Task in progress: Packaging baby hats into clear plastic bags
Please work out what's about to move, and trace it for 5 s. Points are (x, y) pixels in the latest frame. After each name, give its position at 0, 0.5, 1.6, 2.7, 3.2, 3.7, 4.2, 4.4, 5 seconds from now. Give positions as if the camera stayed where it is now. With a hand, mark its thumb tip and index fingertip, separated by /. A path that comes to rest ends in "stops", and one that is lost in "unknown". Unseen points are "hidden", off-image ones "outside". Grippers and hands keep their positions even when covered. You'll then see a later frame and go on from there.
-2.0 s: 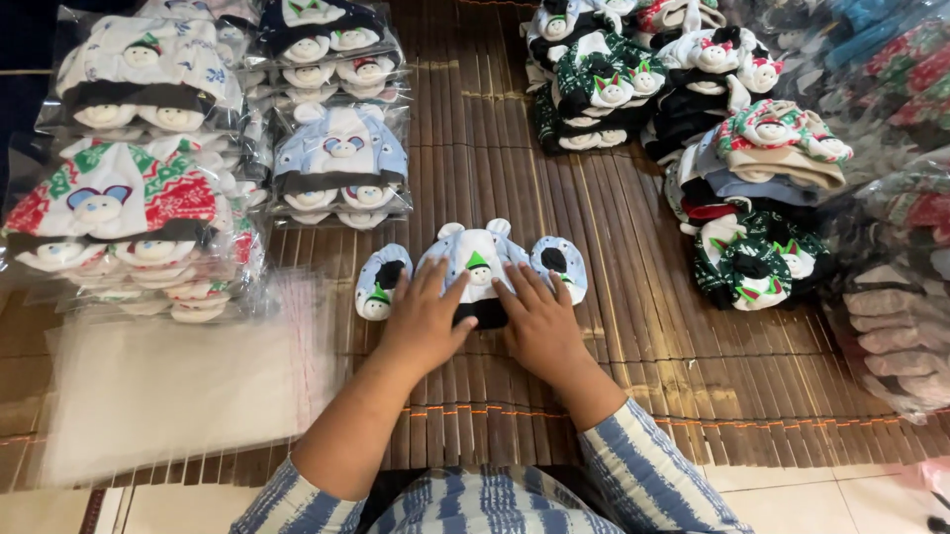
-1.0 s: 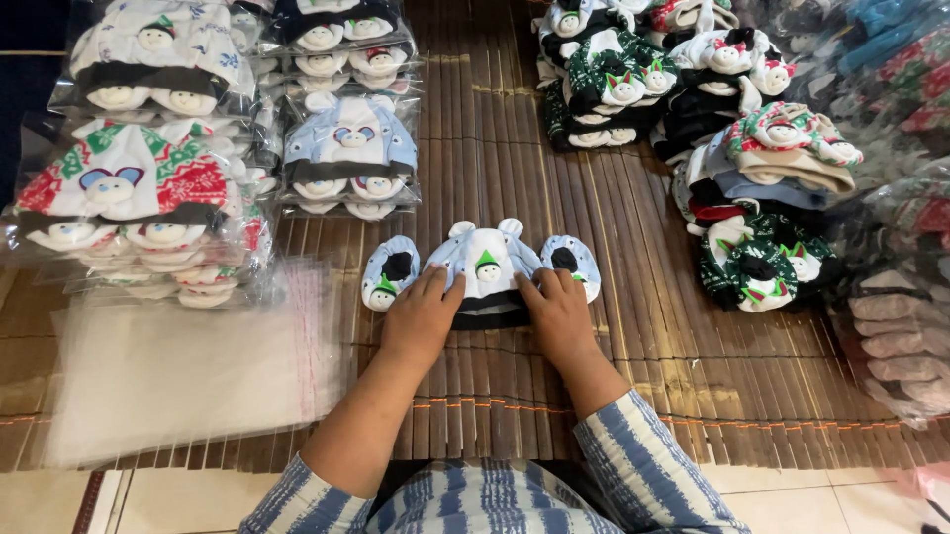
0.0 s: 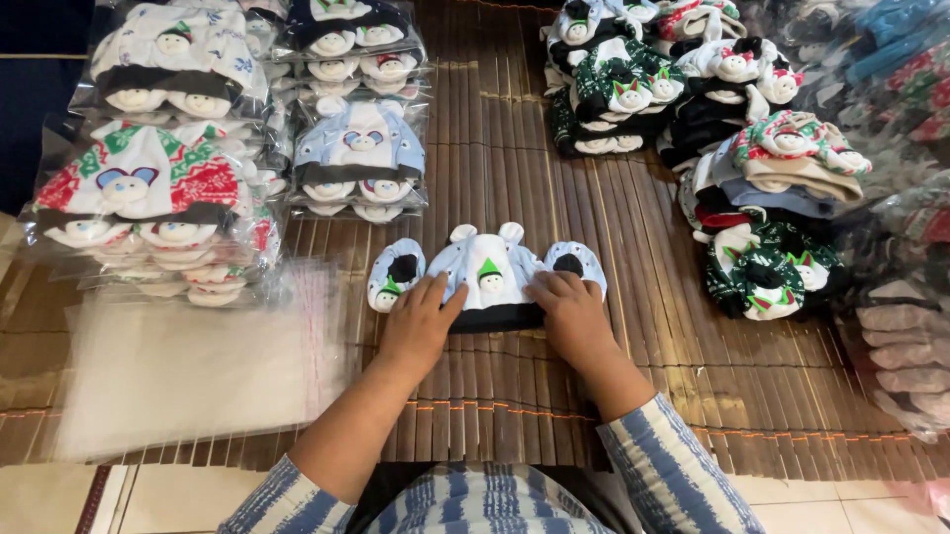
light blue baby bootie: (576, 267) (576, 267) (539, 276) (536, 298) (524, 289) (520, 307) (516, 321) stops
left hand: (443, 303)/(462, 284) (446, 309)/(464, 280) (500, 286)/(504, 275) (496, 272)/(501, 262) (498, 263)/(498, 257) (516, 286)/(520, 267) (482, 302)/(502, 271) (463, 304)/(479, 270) (454, 319)/(470, 275)
right hand: (550, 308)/(528, 287) (557, 331)/(538, 279) (549, 307)/(552, 267) (558, 295)/(558, 286) (502, 317)/(486, 292) (512, 322)/(509, 310) (525, 340)/(522, 310) stops

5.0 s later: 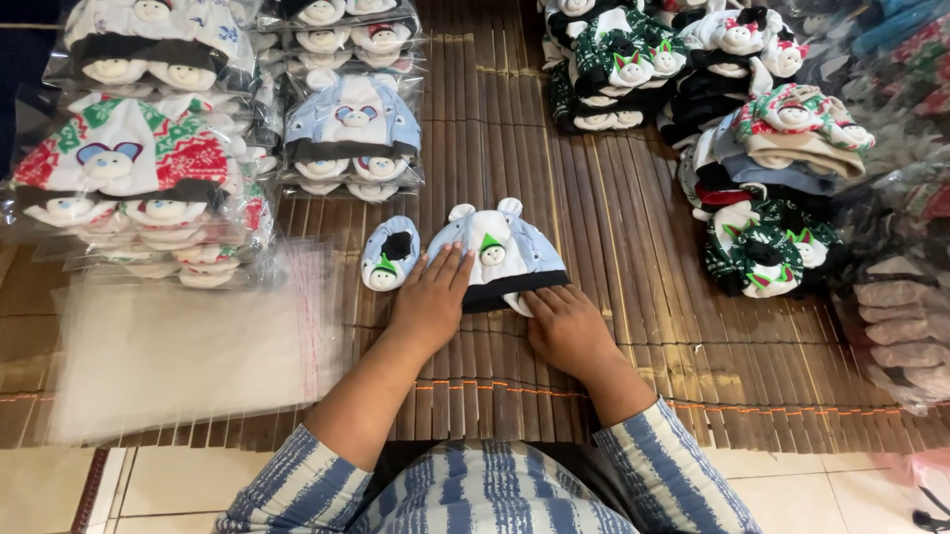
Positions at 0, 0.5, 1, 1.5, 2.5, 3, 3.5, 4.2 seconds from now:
light blue baby bootie: (518, 303) (534, 295) stops
light blue baby bootie: (390, 254) (394, 243) (393, 234) (495, 276) (492, 278) (457, 307) (459, 292) (468, 302)
left hand: (455, 298)/(471, 253) (386, 260)/(358, 238) (393, 252)/(369, 237) (471, 282)/(467, 249) (454, 267)/(451, 263) (457, 266)/(460, 259) (455, 278)/(463, 268) (434, 295)/(449, 273)
right hand: (530, 317)/(524, 291) (511, 300)/(517, 265) (503, 307)/(515, 253) (505, 301)/(500, 254) (498, 293)/(490, 258) (468, 314)/(451, 282) (473, 304)/(466, 294) (493, 306)/(483, 289)

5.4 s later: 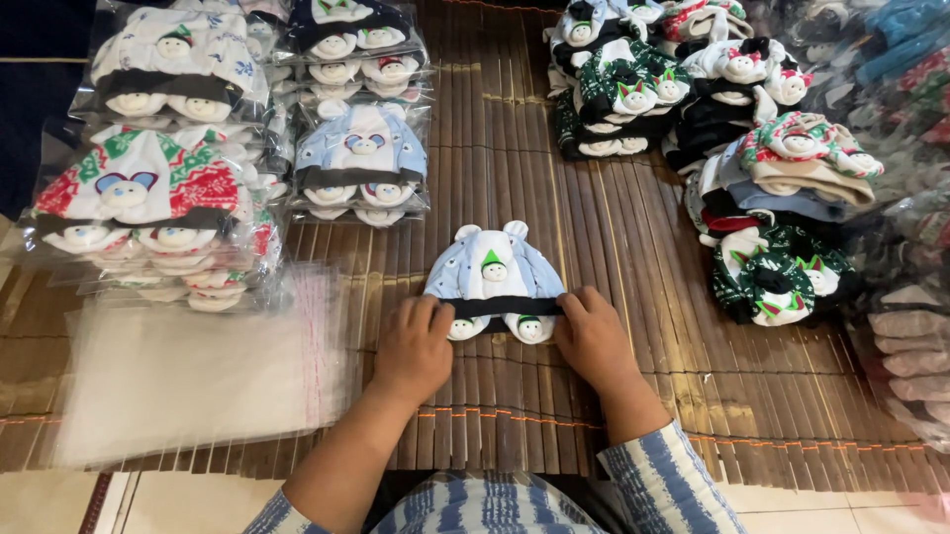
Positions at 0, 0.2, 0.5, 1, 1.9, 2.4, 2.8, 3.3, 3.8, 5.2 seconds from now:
light blue baby hat with ears: (494, 273) (495, 274) (495, 276) (498, 281) (501, 282) (503, 283) (494, 288) (503, 293) (499, 292) (493, 294)
left hand: (444, 334)/(449, 312) (431, 327)/(425, 292) (424, 323)/(434, 296) (455, 290)/(459, 273) (459, 238)/(455, 231) (489, 279)/(474, 243) (497, 296)/(472, 248) (498, 299)/(504, 260) (498, 298)/(509, 270) (455, 301)/(411, 294)
right hand: (560, 319)/(558, 303) (560, 317)/(556, 300) (563, 319)/(563, 304) (500, 321)/(498, 283) (480, 338)/(472, 300) (479, 345)/(479, 313) (494, 324)/(502, 279) (523, 250)/(533, 244) (526, 235)/(532, 230) (527, 304)/(572, 304)

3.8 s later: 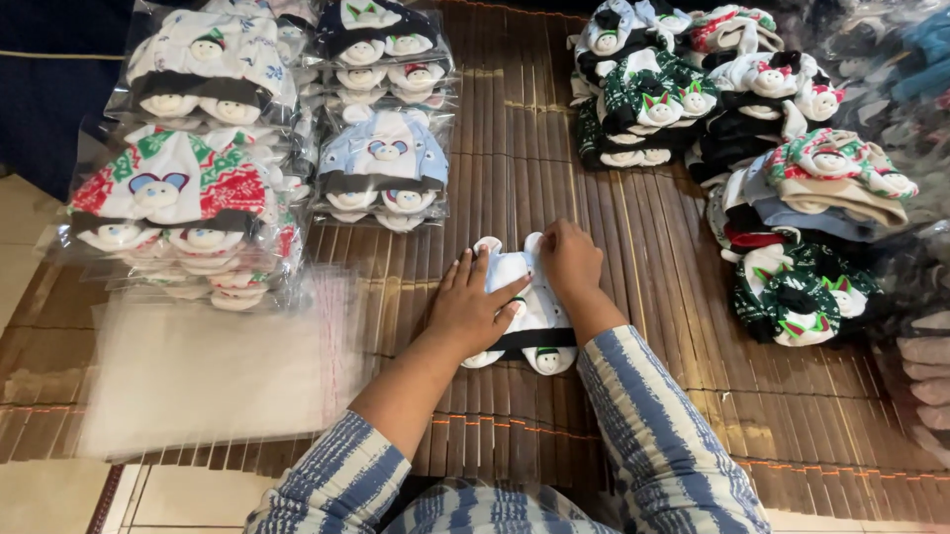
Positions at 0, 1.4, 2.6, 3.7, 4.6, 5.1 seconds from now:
light blue baby hat with ears: (517, 300) (510, 301) (504, 283) (498, 288) (612, 269) (600, 269)
clear plastic bag: hidden hidden hidden (222, 368) (476, 315) (473, 306)
left hand: (515, 306)/(527, 278) (472, 308)/(428, 298) (495, 313)/(482, 286) (342, 367)/(316, 353) (491, 410)/(499, 391) (500, 382)/(502, 364)
right hand: (545, 243)/(551, 239) (544, 313)/(589, 315) (507, 319)/(518, 289) (481, 330)/(491, 301) (604, 292)/(623, 270) (591, 299)/(609, 272)

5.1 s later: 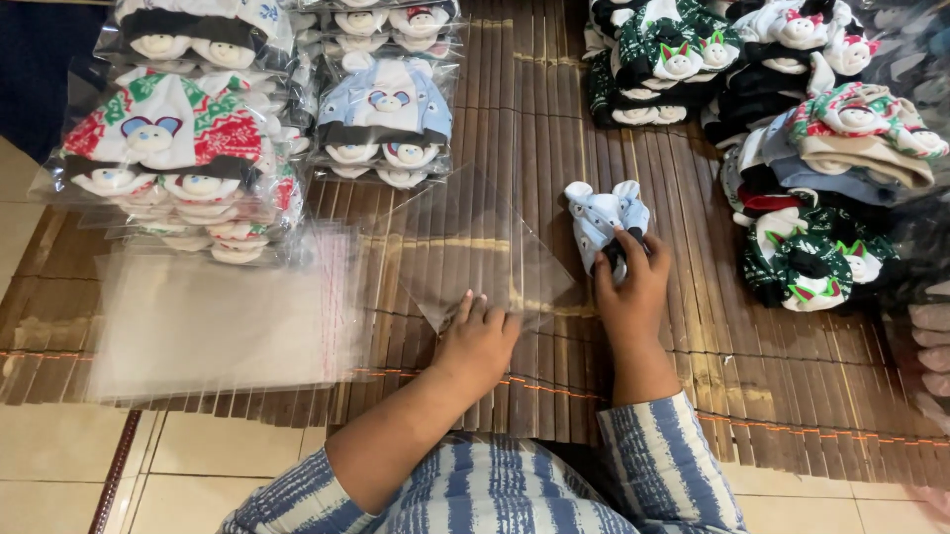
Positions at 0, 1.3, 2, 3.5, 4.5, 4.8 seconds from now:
light blue baby hat with ears: (609, 225) (573, 350) (561, 304) (557, 267) (560, 274) (564, 276)
clear plastic bag: (478, 263) (475, 244) (482, 250) (565, 277) (565, 281) (565, 287)
left hand: (504, 339)/(506, 320) (501, 322)/(495, 286) (498, 289)/(496, 287) (598, 358)/(610, 335) (583, 352)/(598, 323) (593, 370)/(606, 341)
right hand: (598, 256)/(617, 229) (619, 378)/(608, 345) (576, 344)/(575, 308) (554, 317)/(591, 284) (562, 343)/(555, 312) (557, 348)/(545, 309)

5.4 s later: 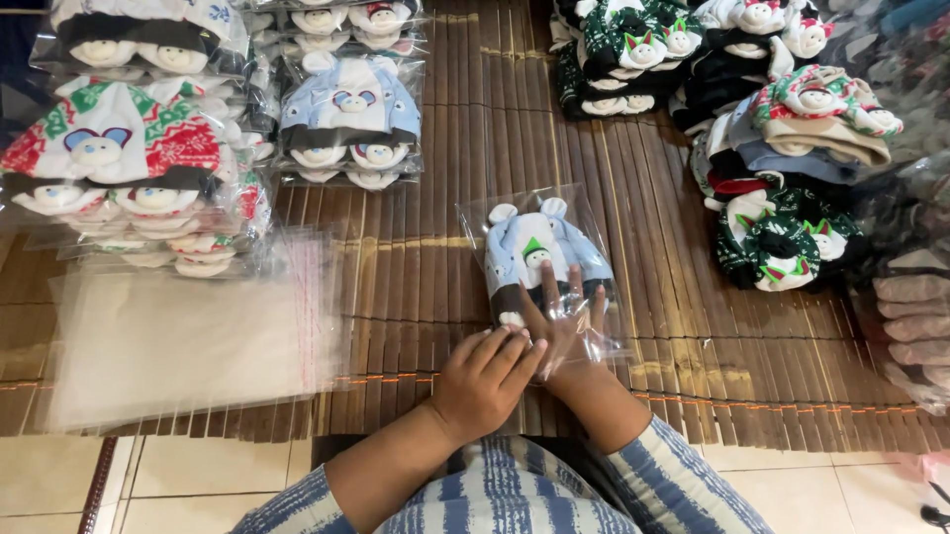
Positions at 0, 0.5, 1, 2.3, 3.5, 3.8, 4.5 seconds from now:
light blue baby hat with ears: (543, 258) (532, 245) (528, 242) (513, 241) stops
light blue baby bootie: (511, 319) (509, 308) (501, 311) (515, 310) (493, 299) (490, 300) (484, 298)
clear plastic bag: (543, 279) (534, 272) (531, 267) (527, 264) (527, 271) (524, 275) (522, 276)
left hand: (528, 367)/(542, 339) (527, 373)/(541, 340) (524, 359)/(548, 328) (481, 274)/(443, 229) (505, 314)/(519, 253) (453, 272)/(445, 283) (449, 278)/(443, 283)
right hand: (519, 323)/(518, 275) (513, 310)/(514, 267) (513, 329)/(509, 296) (531, 313)/(519, 281) (598, 322)/(602, 322) (606, 296)/(605, 300) (595, 295)/(595, 296)

